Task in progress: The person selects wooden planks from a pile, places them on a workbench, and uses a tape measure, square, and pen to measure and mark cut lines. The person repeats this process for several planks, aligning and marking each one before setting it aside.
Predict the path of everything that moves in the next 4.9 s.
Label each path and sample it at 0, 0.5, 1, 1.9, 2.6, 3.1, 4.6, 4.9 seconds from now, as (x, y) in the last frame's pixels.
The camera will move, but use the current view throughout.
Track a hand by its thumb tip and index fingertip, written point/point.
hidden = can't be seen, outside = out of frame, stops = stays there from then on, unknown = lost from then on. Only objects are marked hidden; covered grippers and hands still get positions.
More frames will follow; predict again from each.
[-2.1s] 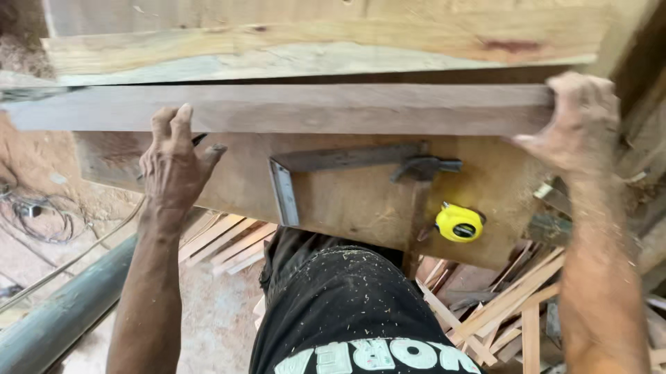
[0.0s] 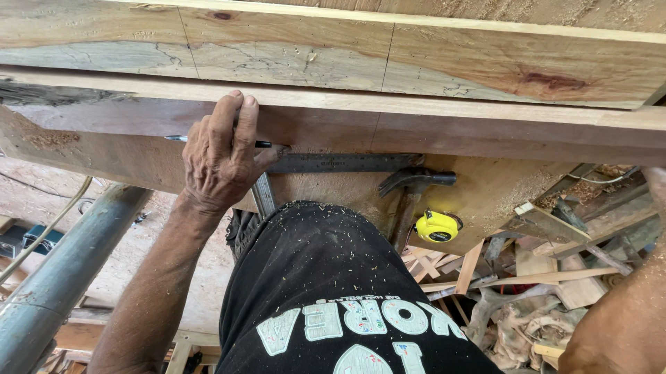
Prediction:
dark pinkish-brown plank: (333, 119) (336, 120) (371, 132) (422, 62) stops
metal try square: (307, 164) (307, 164) (307, 164) (297, 144) (236, 172) (322, 224) (564, 58) (564, 59)
left hand: (277, 152)/(254, 105) (275, 146)/(256, 90) (275, 153)/(250, 93) (271, 176)/(231, 148) (225, 186)/(195, 172) (251, 313)/(279, 268) (449, 142)/(474, 108) (456, 145)/(480, 110)

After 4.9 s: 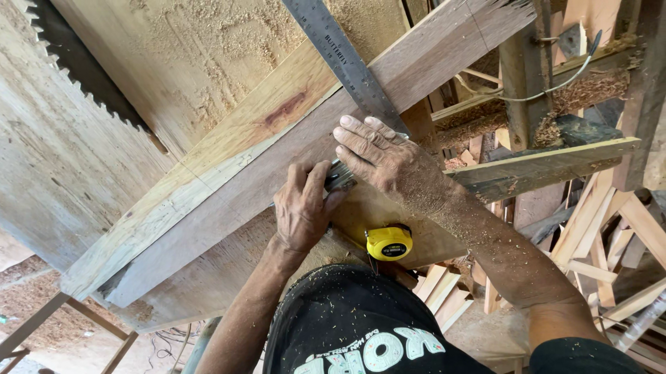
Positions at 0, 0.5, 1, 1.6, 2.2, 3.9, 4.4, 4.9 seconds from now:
dark pinkish-brown plank: (317, 143) (317, 143) (317, 143) (317, 143) (317, 143) (276, 185) (109, 91) hidden
metal try square: (356, 80) (354, 77) (354, 80) (334, 53) (360, 89) (378, 242) stops
black pen: hidden hidden (283, 177) (369, 75) hidden (115, 307) (47, 290) outside
left hand: (344, 191)/(326, 161) (344, 194)/(328, 162) (308, 149)/(305, 142) (393, 76)/(385, 84) (462, 184)/(444, 179) (113, 294)/(133, 303) outside outside
right hand: (362, 168)/(338, 147) (361, 169)/(336, 148) (358, 165)/(335, 147) (363, 166)/(337, 149) (359, 162)/(349, 148) (456, 90)/(439, 36) unknown

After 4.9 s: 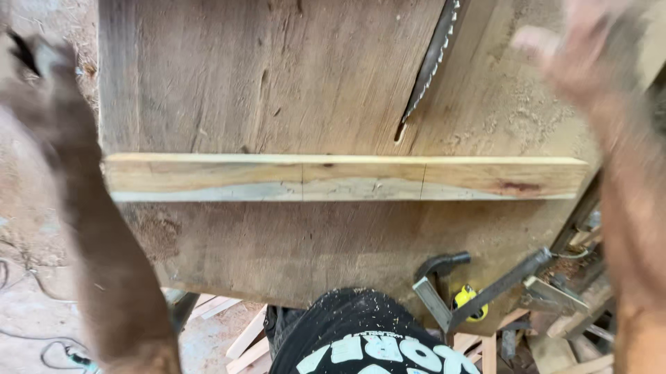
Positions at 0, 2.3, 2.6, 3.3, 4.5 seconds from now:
black pen: (23, 52) outside outside outside hidden
left hand: (54, 46)/(62, 52) outside outside outside unknown

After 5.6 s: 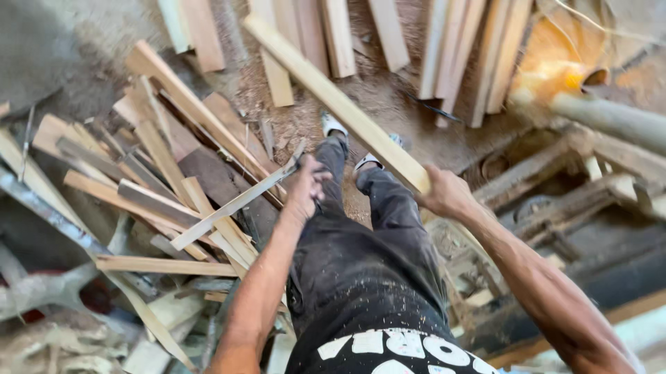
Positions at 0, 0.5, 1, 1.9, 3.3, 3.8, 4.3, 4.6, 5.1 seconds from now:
pale yellow plank with grey streak: (390, 154) (482, 260) (540, 346) (624, 311) outside outside outside (632, 324) (657, 341)
black pen: hidden hidden (561, 280) outside outside outside outside outside outside
left hand: (312, 149)/(327, 160) (390, 158)/(388, 163) (609, 275)/(577, 258) outside outside outside outside outside outside
right hand: (417, 195)/(423, 176) (535, 320)/(545, 305) outside outside outside outside outside outside outside

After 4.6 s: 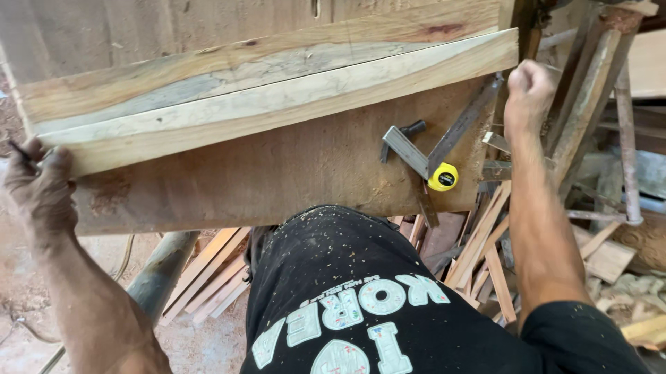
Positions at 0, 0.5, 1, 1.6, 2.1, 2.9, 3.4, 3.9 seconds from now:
pale yellow plank with grey streak: (286, 102) (280, 100) (289, 101) (291, 99) (283, 102) (246, 136) stops
metal try square: (450, 140) (450, 140) (450, 140) (450, 140) (452, 128) (404, 123) (255, 111) (270, 118)
black pen: (23, 154) (20, 155) (10, 155) (14, 154) (12, 151) (274, 165) (237, 170) (245, 178)
left hand: (66, 141)/(37, 126) (62, 138)/(40, 121) (50, 129)/(34, 119) (53, 133)/(28, 117) (47, 130)/(21, 120) (284, 172)/(296, 171) (257, 161)/(263, 159) (260, 166)/(266, 165)
right hand: (509, 70)/(514, 58) (466, 90)/(483, 69) (467, 77)/(485, 55) (467, 76)/(489, 48) (378, 149)/(392, 119) (373, 170)/(391, 133) (310, 186)/(294, 136) (305, 163)/(256, 137)

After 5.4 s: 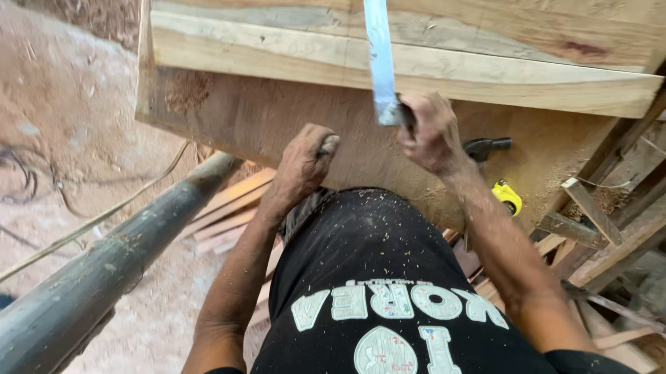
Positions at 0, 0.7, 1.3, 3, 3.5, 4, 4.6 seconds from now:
pale yellow plank with grey streak: (401, 70) (420, 70) (435, 70) (495, 86) (485, 87) (497, 87) (517, 84)
metal try square: (382, 71) outside outside hidden hidden outside outside
black pen: (325, 152) (247, 104) (160, 50) (258, 78) stops
right hand: (400, 114)/(402, 93) outside outside/(655, 96) unknown

